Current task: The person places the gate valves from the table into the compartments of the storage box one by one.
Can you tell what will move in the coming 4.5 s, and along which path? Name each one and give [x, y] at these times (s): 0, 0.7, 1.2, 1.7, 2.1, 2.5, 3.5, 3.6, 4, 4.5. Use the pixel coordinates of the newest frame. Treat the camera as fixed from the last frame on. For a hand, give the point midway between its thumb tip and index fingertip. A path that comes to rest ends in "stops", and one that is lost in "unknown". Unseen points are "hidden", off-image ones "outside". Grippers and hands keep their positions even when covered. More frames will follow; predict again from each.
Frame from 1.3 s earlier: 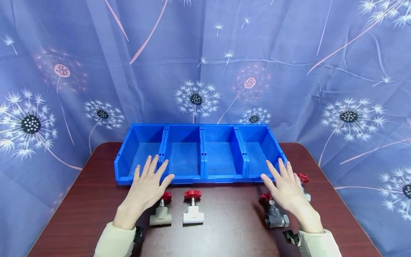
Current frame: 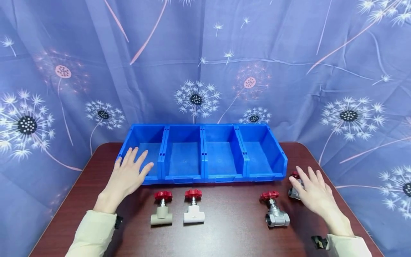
left hand: [151, 158] [138, 147] [136, 142] [129, 140] [129, 139] [128, 140] [128, 144] stops
right hand: [297, 172] [305, 175] [310, 176] [310, 180] [306, 182] [303, 185] stops

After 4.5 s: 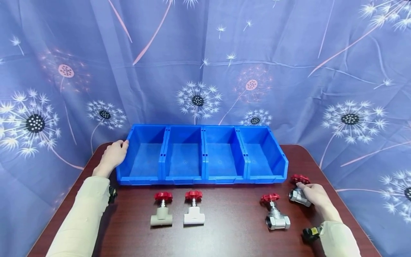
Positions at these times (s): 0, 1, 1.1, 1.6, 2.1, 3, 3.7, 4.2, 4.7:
silver metal gate valve with red handwheel: [300, 191] [302, 181] [301, 179] [291, 172] [277, 168] [264, 156] [259, 153] stops
right hand: [303, 189] [304, 179] [303, 177] [293, 169] [278, 165] [264, 154] [260, 151] stops

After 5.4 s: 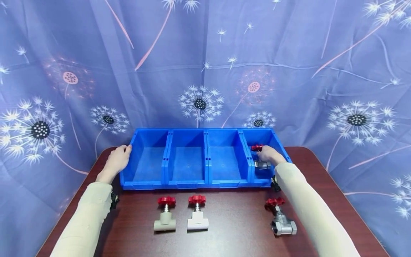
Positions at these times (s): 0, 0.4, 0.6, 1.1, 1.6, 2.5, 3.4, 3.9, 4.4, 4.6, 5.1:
right hand: [260, 156] [260, 156] [259, 155] [260, 156] [260, 156] [264, 152] [265, 151] [268, 157] [270, 166] [273, 173] [283, 191]

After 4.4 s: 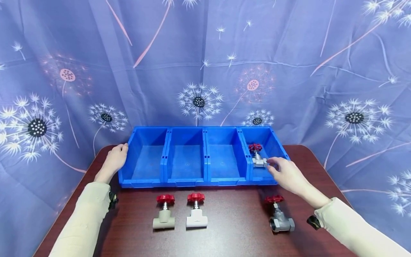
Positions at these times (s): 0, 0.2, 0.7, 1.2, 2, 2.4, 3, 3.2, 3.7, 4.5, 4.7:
silver metal gate valve with red handwheel: [279, 215] [279, 215] [279, 215] [279, 215] [279, 215] [279, 215] [280, 215] [280, 214] [276, 210] [272, 194] [268, 190]
right hand: [269, 164] [272, 171] [281, 188] [284, 196] [281, 209] [278, 211] [278, 211] [279, 209] [276, 206] [271, 189] [267, 185]

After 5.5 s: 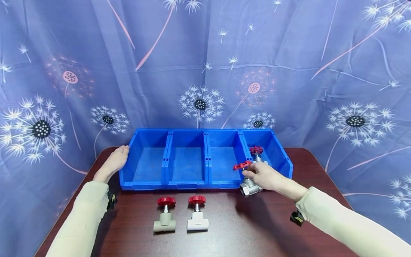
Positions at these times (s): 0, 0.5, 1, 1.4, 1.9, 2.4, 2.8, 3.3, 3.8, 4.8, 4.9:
silver metal gate valve with red handwheel: [248, 180] [233, 163] [225, 158] [223, 155] [223, 154] [223, 155] [222, 156] stops
right hand: [247, 176] [232, 160] [224, 155] [223, 151] [224, 150] [224, 151] [223, 152] stops

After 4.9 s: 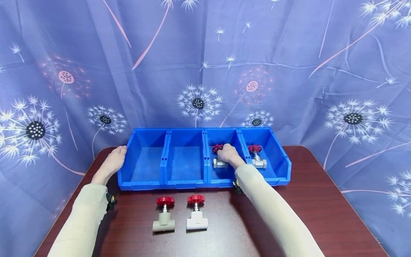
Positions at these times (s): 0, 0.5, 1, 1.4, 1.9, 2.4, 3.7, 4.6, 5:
left hand: [128, 147] [128, 147] [128, 146] [128, 147] [128, 148] [128, 147] [129, 150] [137, 144] [158, 156]
right hand: [223, 154] [221, 152] [219, 149] [221, 146] [247, 135] [279, 135] [285, 149] stops

